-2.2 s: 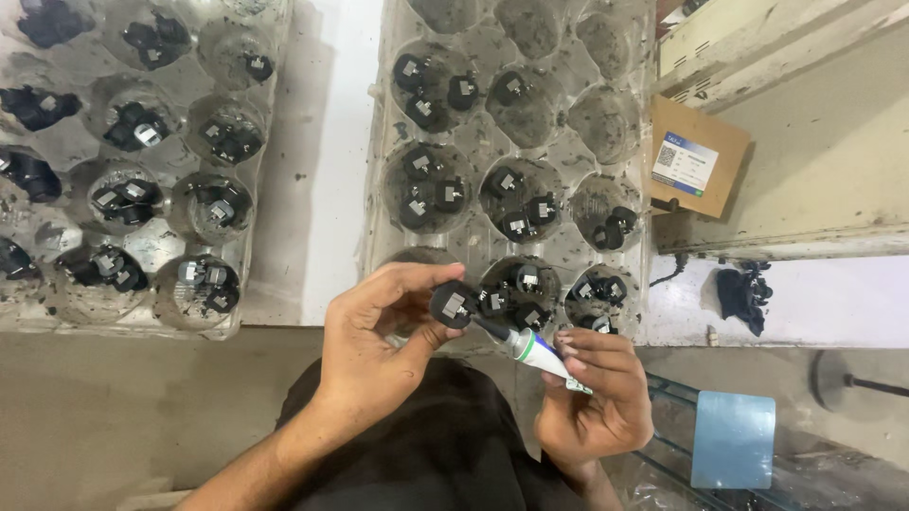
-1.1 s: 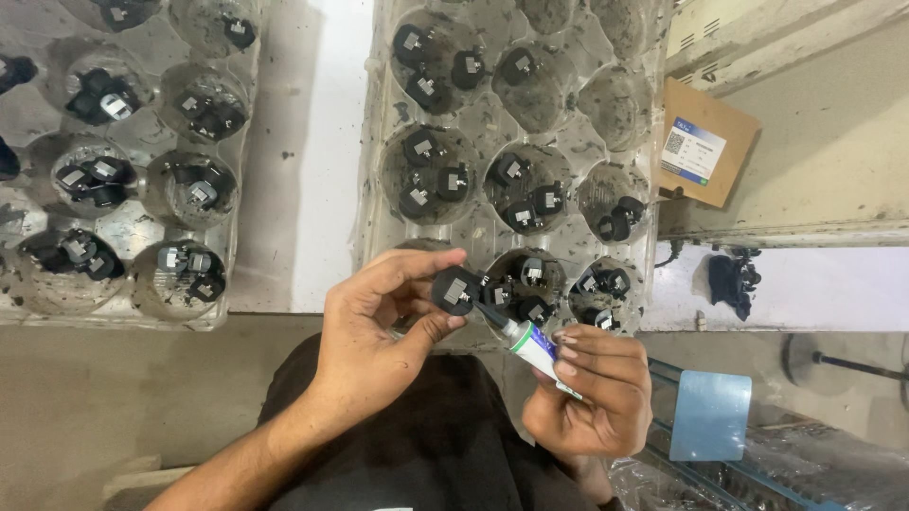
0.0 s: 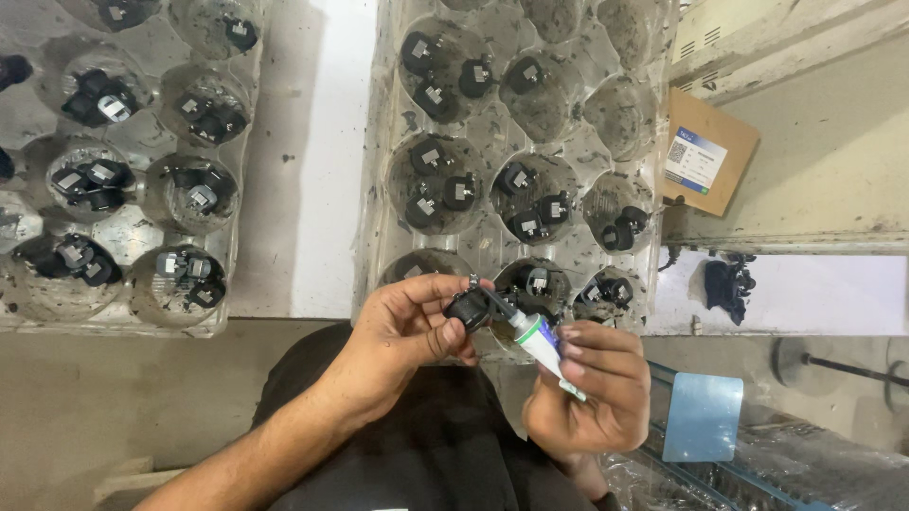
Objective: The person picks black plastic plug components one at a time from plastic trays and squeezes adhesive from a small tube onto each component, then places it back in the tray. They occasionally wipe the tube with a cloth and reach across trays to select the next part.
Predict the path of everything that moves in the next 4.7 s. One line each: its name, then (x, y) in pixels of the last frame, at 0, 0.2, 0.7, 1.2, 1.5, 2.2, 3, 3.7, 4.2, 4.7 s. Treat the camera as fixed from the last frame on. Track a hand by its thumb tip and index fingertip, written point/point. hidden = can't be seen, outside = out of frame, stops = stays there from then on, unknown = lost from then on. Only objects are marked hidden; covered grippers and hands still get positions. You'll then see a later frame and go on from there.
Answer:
white adhesive tube with black nozzle: (541, 345) (527, 338) (532, 332) (594, 323) (793, 347) outside outside outside outside outside
black plastic plug component: (469, 308) (468, 309) (465, 306) (464, 296) (526, 204) (590, 193) (650, 183) stops
black plastic plug component: (616, 237) (616, 237) (616, 237) (616, 237) (616, 237) (643, 247) (677, 260) (674, 284) stops
left hand: (464, 328)/(483, 290) (460, 322)/(478, 285) (465, 312)/(488, 282) (497, 302)/(511, 260) (617, 238)/(623, 193) (801, 209)/(823, 196) outside outside (889, 324)/(904, 282) (893, 327)/(900, 283)
right hand: (545, 340)/(570, 359) (532, 346)/(559, 361) (545, 336)/(565, 351) (603, 331)/(631, 339) (804, 367)/(825, 378) outside outside outside outside outside

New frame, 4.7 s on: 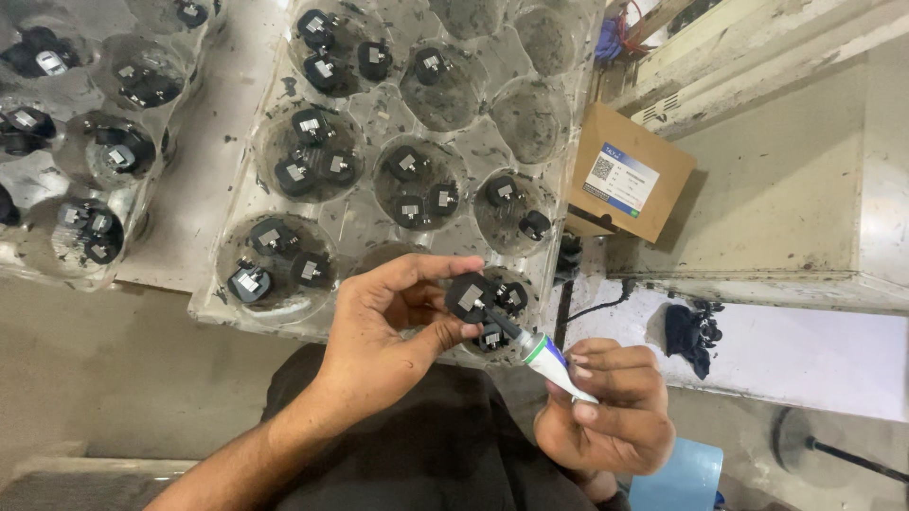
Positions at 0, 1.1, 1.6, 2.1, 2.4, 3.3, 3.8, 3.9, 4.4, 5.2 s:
white adhesive tube with black nozzle: (550, 362) (578, 365) (555, 346) (543, 329) (540, 327) (695, 346) (704, 353) (726, 358) (734, 364) (672, 331)
black plastic plug component: (470, 297) (488, 320) (486, 319) (483, 310) (481, 307) (504, 228) (507, 240) (508, 240) (514, 234) (514, 234)
black plastic plug component: (534, 224) (534, 224) (534, 224) (534, 224) (534, 224) (534, 224) (534, 224) (534, 224) (522, 227) (453, 247)
left hand: (474, 329)/(478, 267) (481, 337)/(502, 295) (471, 327)/(492, 290) (460, 312)/(487, 279) (459, 302)/(487, 276) (517, 234)/(542, 214) (534, 224)/(559, 235) (537, 224)/(553, 232) (589, 223)/(605, 222) (573, 233)/(584, 207)
right hand: (551, 375)/(590, 399) (584, 387)/(618, 385) (557, 360)/(594, 370) (541, 333)/(574, 346) (540, 332)/(573, 343) (711, 361)/(737, 372) (721, 369)/(741, 380) (742, 372)/(764, 384) (756, 377)/(771, 388) (674, 343)/(705, 331)

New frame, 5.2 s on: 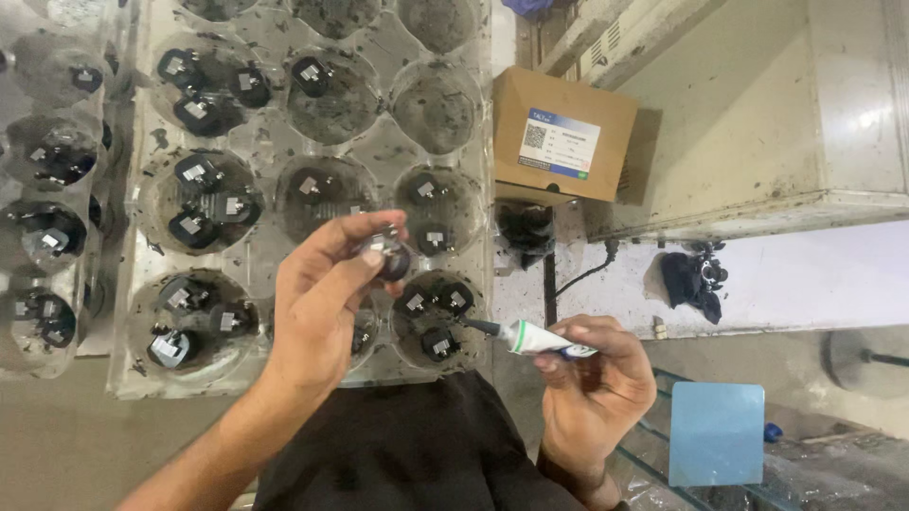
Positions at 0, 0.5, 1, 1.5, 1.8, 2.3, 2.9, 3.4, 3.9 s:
white adhesive tube with black nozzle: (537, 339) (418, 372) (364, 365) (363, 377) (365, 389) (374, 410) (355, 416) (467, 401) (653, 403)
black plastic plug component: (388, 257) (366, 315) (361, 314) (362, 318) (361, 322) (379, 344) (370, 350) (379, 312) (484, 223)
left hand: (373, 256)/(392, 220) (305, 351)/(278, 304) (280, 354)/(264, 282) (289, 365)/(275, 289) (296, 376)/(281, 299) (295, 400)/(306, 334) (281, 408)/(302, 347) (325, 360)/(320, 300) (484, 265)/(467, 237)
right hand: (541, 354)/(574, 333) (419, 369)/(455, 375) (371, 361)/(395, 369) (368, 380)/(398, 381) (368, 394)/(402, 396) (382, 420)/(420, 421) (355, 419)/(391, 427) (469, 410)/(515, 414) (668, 419)/(693, 421)

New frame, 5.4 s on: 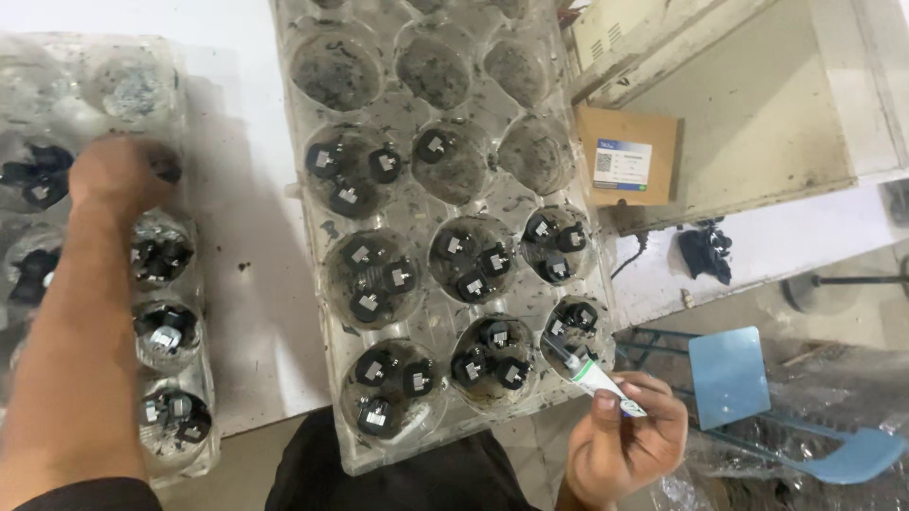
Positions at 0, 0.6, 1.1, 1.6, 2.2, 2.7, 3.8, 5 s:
white adhesive tube with black nozzle: (595, 380) (507, 372) (456, 420) (466, 405) (470, 402) (470, 403) (481, 402) (650, 395)
black plastic plug component: (163, 166) (189, 244) (383, 346) (398, 350) (410, 346) (412, 344) (438, 366) (469, 173)
left hand: (174, 190)/(171, 153) (209, 252)/(177, 213) (373, 384)/(362, 326) (385, 390)/(383, 331) (396, 386)/(391, 324) (403, 386)/(394, 321) (402, 406)/(423, 357) (469, 201)/(508, 163)
right hand: (605, 390)/(628, 395) (510, 381)/(548, 375) (461, 424)/(495, 424) (471, 409)/(498, 417) (479, 400)/(507, 416) (481, 403)/(504, 415) (491, 407)/(522, 415) (660, 404)/(686, 411)

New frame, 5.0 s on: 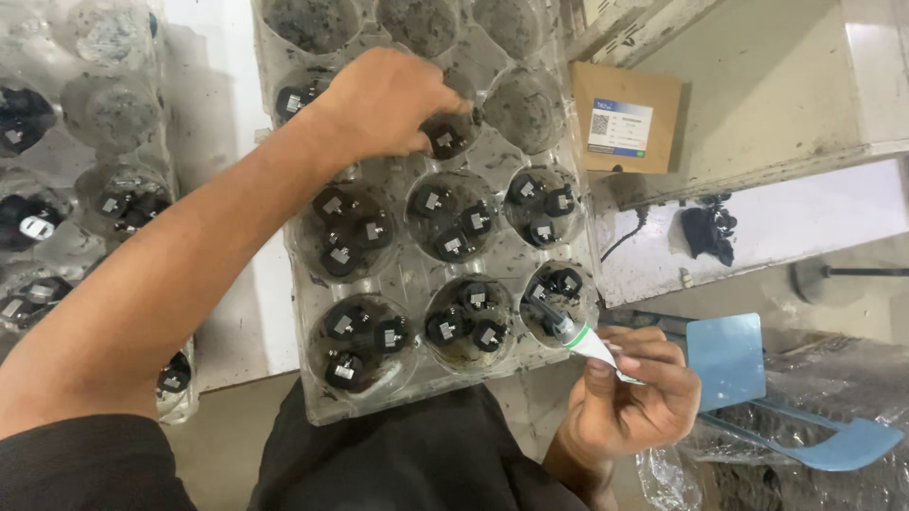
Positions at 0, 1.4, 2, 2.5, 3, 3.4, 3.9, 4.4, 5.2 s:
white adhesive tube with black nozzle: (589, 345) (492, 291) (508, 291) (637, 319) (708, 339) (703, 335) (700, 332) (695, 331) (691, 308)
black plastic plug component: (447, 133) (468, 130) stops
black plastic plug component: hidden outside (290, 273) (539, 318) (622, 313) (623, 305) (615, 302) (594, 296) (604, 294)
left hand: (427, 149)/(468, 109) outside (327, 286)/(284, 239) (541, 332)/(529, 288) (611, 331)/(619, 285) (624, 327)/(629, 276) (629, 326)/(625, 276) (617, 324)/(604, 271) (626, 314)/(620, 273)
right hand: (596, 353)/(625, 362) (503, 298)/(524, 297) (515, 300)/(539, 288) (640, 322)/(669, 312) (709, 335)/(742, 340) (706, 330)/(733, 334) (704, 333)/(736, 333) (698, 333)/(726, 333) (695, 309)/(726, 313)

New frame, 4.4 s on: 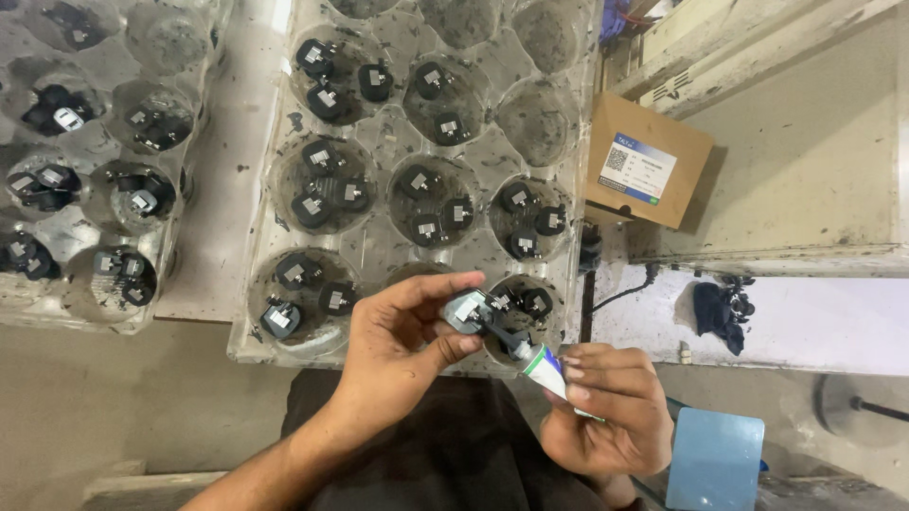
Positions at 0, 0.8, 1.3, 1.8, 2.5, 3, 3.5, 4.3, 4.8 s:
white adhesive tube with black nozzle: (548, 372) (550, 344) (569, 328) (611, 363) (570, 309) (512, 279) (397, 262) (235, 299) (165, 341)
black plastic plug component: (467, 309) (485, 315) (483, 299) (461, 94) stops
black plastic plug component: (143, 200) (143, 200) (143, 200) (143, 200) (143, 200) (143, 200) (143, 200) (103, 187) (251, 286)
left hand: (475, 344)/(476, 280) (477, 332)/(497, 289) (485, 311)/(498, 268) (475, 120)/(454, 86) (388, 104)/(370, 62) outside (50, 178)/(24, 158) (17, 187)/outside (55, 294)/(15, 220)
right hand: (552, 376)/(581, 383) (553, 346)/(585, 360) (578, 330)/(608, 336) (615, 367)/(646, 376) (585, 327)/(603, 311) (523, 280)/(549, 290) (392, 264)/(413, 260) (237, 314)/(269, 300) (169, 335)/(196, 353)

